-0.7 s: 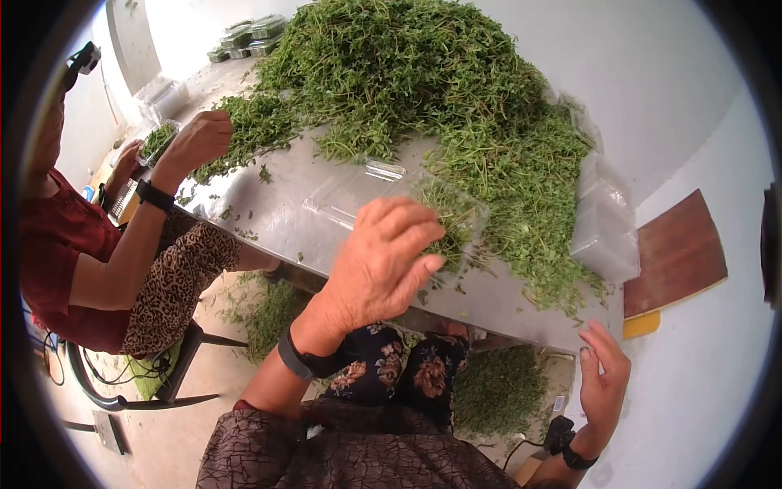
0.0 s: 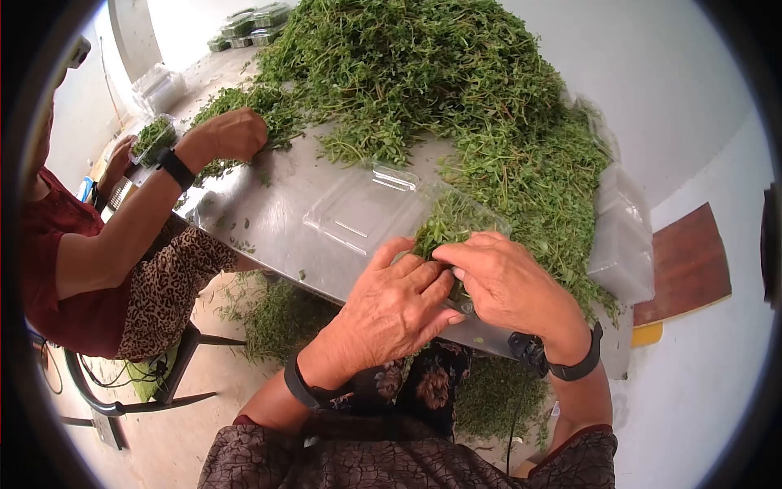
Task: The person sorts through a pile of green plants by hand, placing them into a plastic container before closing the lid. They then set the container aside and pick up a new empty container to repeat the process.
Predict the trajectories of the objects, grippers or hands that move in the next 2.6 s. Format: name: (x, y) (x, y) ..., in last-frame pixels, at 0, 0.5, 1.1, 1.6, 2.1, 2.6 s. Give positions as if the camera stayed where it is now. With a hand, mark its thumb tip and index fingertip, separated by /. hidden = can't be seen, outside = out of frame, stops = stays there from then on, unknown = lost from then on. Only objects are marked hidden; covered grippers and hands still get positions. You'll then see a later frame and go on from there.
clear plastic clamshell container: (413, 230) (407, 232) (398, 231) (384, 226) stops
small bunch of green sprigs: hidden hidden hidden (528, 181) (545, 165) (520, 205)
left hand: (454, 318)/(450, 280) (448, 314)/(445, 283) (447, 310)/(436, 274) (431, 310)/(423, 265) (419, 305)/(411, 264) (418, 297)/(400, 252)
right hand: (468, 271)/(450, 255) (474, 247)/(457, 235) (555, 219)/(554, 189) (505, 201)/(528, 196) (557, 180)/(551, 172) (507, 232)/(531, 218)

